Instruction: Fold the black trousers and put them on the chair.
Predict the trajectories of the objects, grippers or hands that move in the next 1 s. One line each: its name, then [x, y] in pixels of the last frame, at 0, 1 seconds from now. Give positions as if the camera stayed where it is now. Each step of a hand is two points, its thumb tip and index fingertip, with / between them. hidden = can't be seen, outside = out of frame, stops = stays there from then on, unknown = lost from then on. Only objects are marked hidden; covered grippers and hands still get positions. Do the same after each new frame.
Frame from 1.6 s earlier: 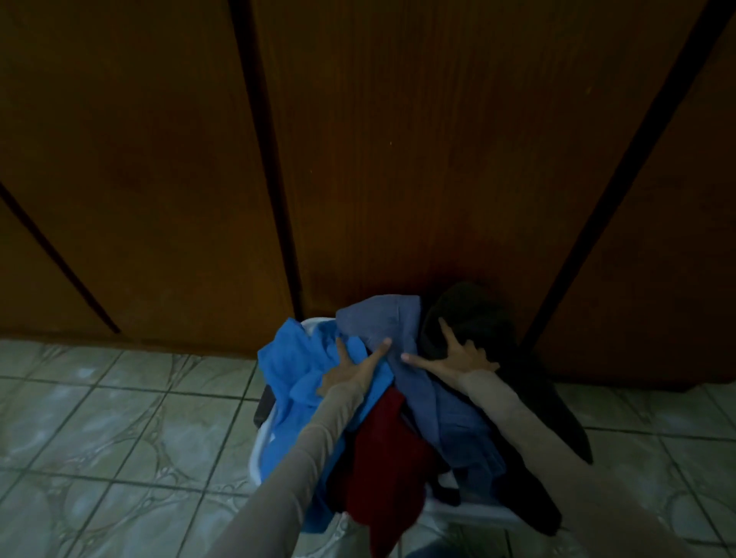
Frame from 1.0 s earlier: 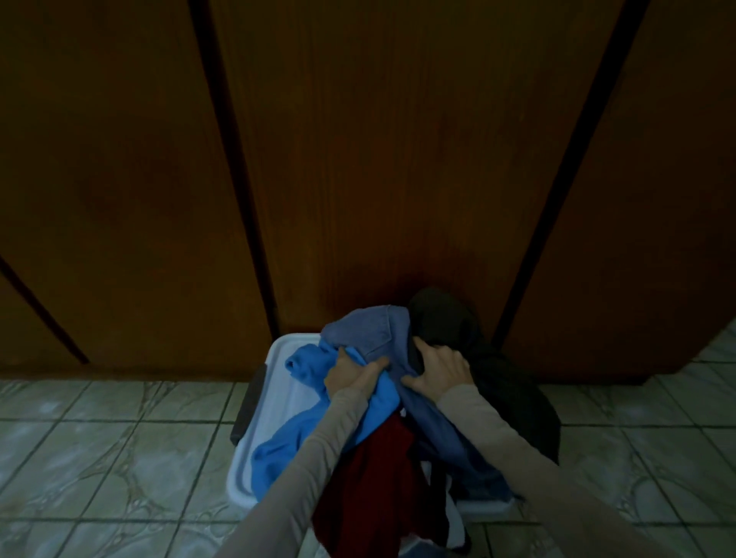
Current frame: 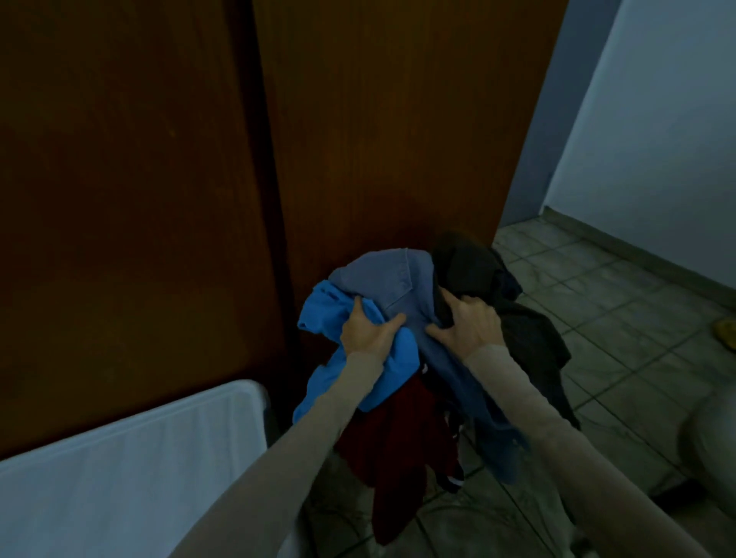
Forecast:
black trousers: [517, 328] [460, 420]
pile of blue and red clothes: [397, 374] [371, 443]
left hand: [403, 313]/[361, 293] [415, 430]/[424, 432]
right hand: [424, 321]/[437, 281] [464, 456]/[477, 434]

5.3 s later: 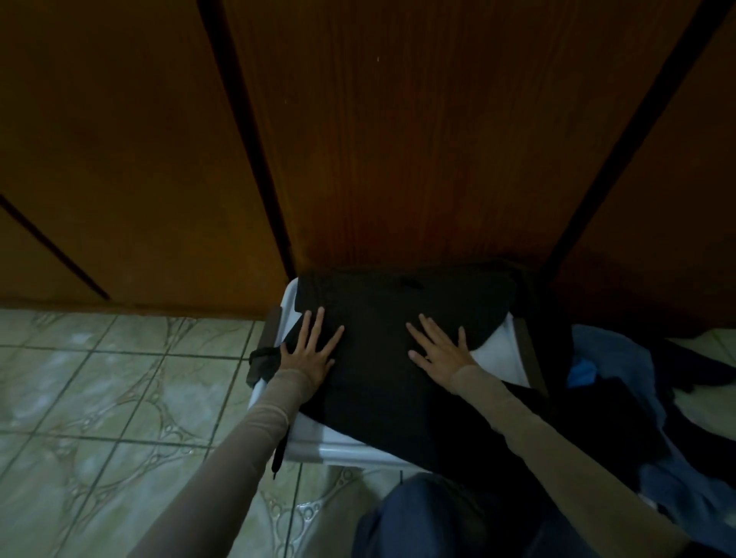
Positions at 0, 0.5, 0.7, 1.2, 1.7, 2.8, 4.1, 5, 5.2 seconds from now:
black trousers: [385, 357] [391, 367] [390, 366] [382, 378] [376, 364] [389, 352] [384, 344] [385, 348] [373, 344]
left hand: [333, 357]/[339, 320] [314, 369]/[320, 336] [310, 373]/[320, 344] [310, 359]/[302, 333] [453, 346]/[462, 319] [463, 310]/[460, 303] [455, 320]/[445, 294] [463, 330]/[449, 294] [456, 329]/[454, 303]
right hand: [410, 349]/[410, 319] [452, 372]/[455, 331] [465, 367]/[458, 354] [460, 363]/[451, 351] [531, 334]/[529, 323] [496, 326]/[522, 307] [503, 344]/[499, 317] [552, 349]/[543, 332] [543, 351]/[540, 327]

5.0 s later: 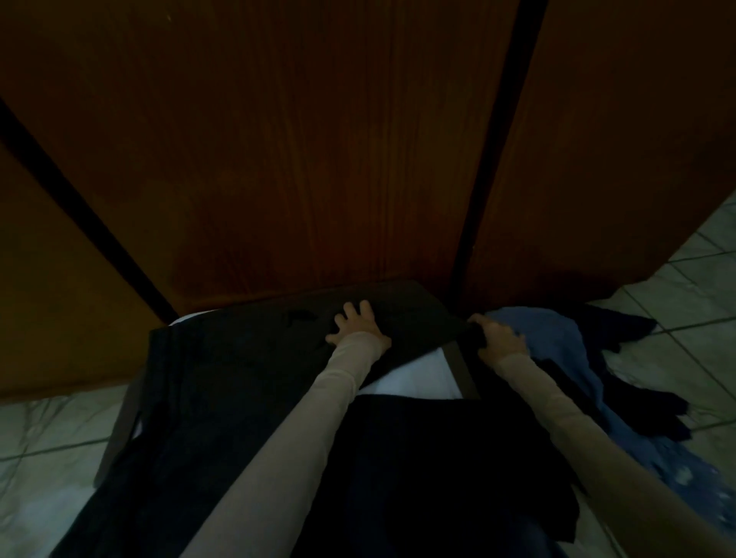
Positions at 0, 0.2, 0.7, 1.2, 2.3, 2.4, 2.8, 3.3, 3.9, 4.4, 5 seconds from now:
black trousers: [299, 385] [284, 383] [339, 433] [309, 445] [298, 412] [304, 406] [302, 369] [316, 364] [334, 367] [349, 368] [327, 358]
left hand: [385, 343]/[364, 304] [375, 345]/[370, 314] [335, 397]/[335, 360] [266, 544]/[295, 428] [217, 399]/[222, 371] [220, 381]/[223, 353] [218, 330]/[215, 314] [252, 333]/[246, 302] [300, 355]/[300, 320] [315, 366]/[324, 319] [382, 367]/[404, 327]
right hand: [481, 343]/[469, 326] [473, 347]/[466, 321] [383, 404]/[381, 357] [323, 477]/[328, 404] [364, 385]/[362, 384] [381, 366]/[381, 366] [364, 302]/[394, 317] [360, 306]/[383, 305] [394, 320]/[396, 314] [432, 338]/[439, 326] [453, 317]/[475, 335]

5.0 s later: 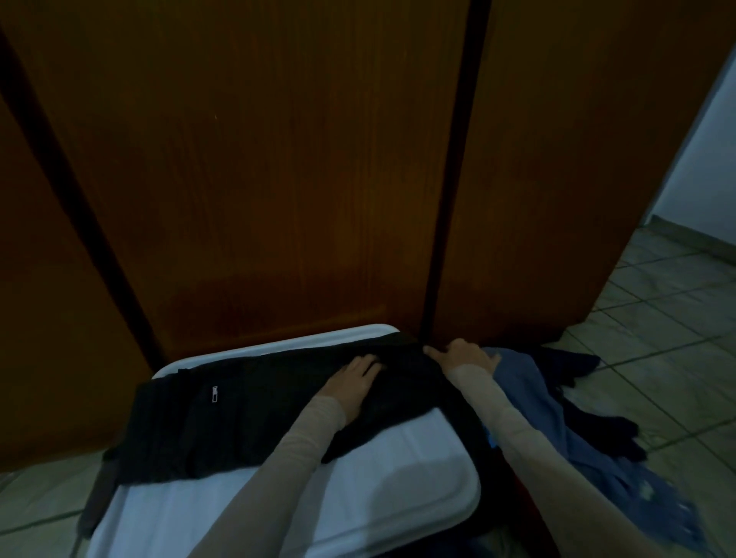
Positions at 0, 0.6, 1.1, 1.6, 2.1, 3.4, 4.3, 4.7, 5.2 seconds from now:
black trousers: [316, 391] [320, 386] [350, 400] [287, 412] [285, 421] [276, 427] [282, 433] [287, 428] [259, 438]
left hand: [367, 397]/[385, 358] [368, 395]/[380, 350] [347, 392]/[337, 355] [244, 428]/[253, 378] [223, 488]/[218, 427] [70, 522]/[81, 450] [397, 447]/[407, 423] [380, 443]/[390, 427] [211, 417]/[239, 421]
right hand: [427, 344]/[447, 361] [492, 316]/[487, 299] [375, 375]/[387, 340] [295, 426]/[313, 378] [232, 500]/[256, 424] [291, 479]/[253, 450] [430, 397]/[469, 408] [461, 391]/[468, 375] [340, 455]/[313, 457]

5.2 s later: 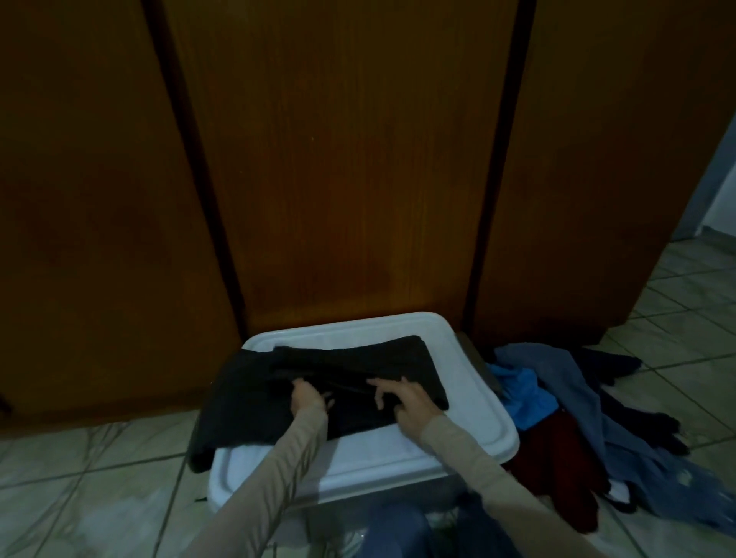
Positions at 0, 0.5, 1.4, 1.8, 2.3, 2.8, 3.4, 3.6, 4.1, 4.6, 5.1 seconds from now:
black trousers: [333, 389] [327, 393] [331, 388] [343, 387] [320, 391] [328, 391] [364, 392] [365, 392] [372, 410] [354, 430] [347, 437]
left hand: [297, 370]/[314, 379] [269, 364]/[256, 379] [318, 391]/[320, 367] [327, 389]/[321, 355] [192, 395]/[183, 364] [262, 410]/[236, 360] [309, 426]/[317, 390] [295, 414]/[305, 377] [315, 398]/[300, 391] [306, 386]/[301, 386] [291, 405]/[284, 405]
right hand: [399, 406]/[377, 405] [395, 379]/[387, 367] [444, 365]/[447, 340] [443, 369]/[457, 336] [362, 382]/[369, 353] [408, 378]/[419, 351] [409, 366]/[408, 348] [403, 378]/[411, 355] [401, 393]/[409, 384] [381, 388]/[387, 371] [341, 401]/[348, 395]

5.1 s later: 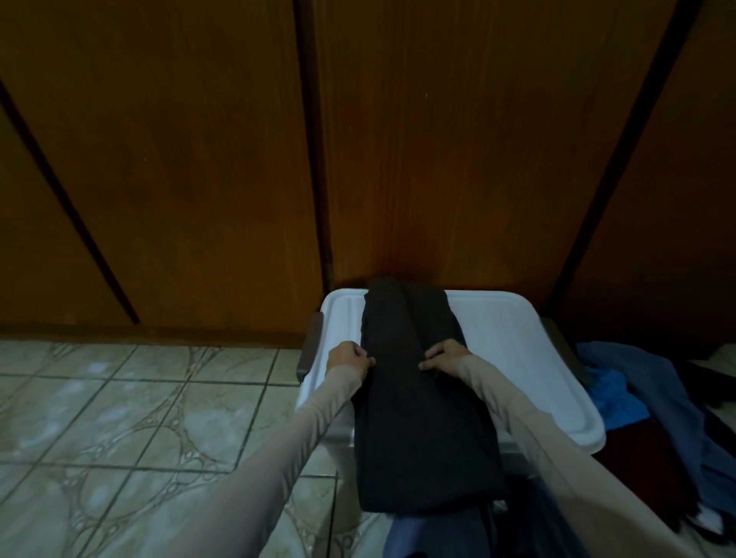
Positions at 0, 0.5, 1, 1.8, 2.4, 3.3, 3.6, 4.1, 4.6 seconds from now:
black trousers: [420, 397] [420, 394] [420, 391] [419, 388] [419, 380] [414, 381] [416, 391] [415, 392] [411, 358]
left hand: [370, 357]/[365, 355] [391, 333]/[385, 334] [396, 302]/[401, 309] [396, 297]/[383, 285] [409, 326]/[400, 299] [395, 334]/[390, 308] [375, 369]/[400, 350] [360, 416]/[390, 384] [366, 369]/[362, 371]
right hand: [417, 363]/[423, 359] [412, 329]/[418, 336] [418, 306]/[423, 300] [441, 304]/[443, 288] [429, 316]/[436, 292] [427, 330]/[416, 308] [452, 361]/[416, 340] [477, 406]/[438, 384] [457, 375]/[460, 380]

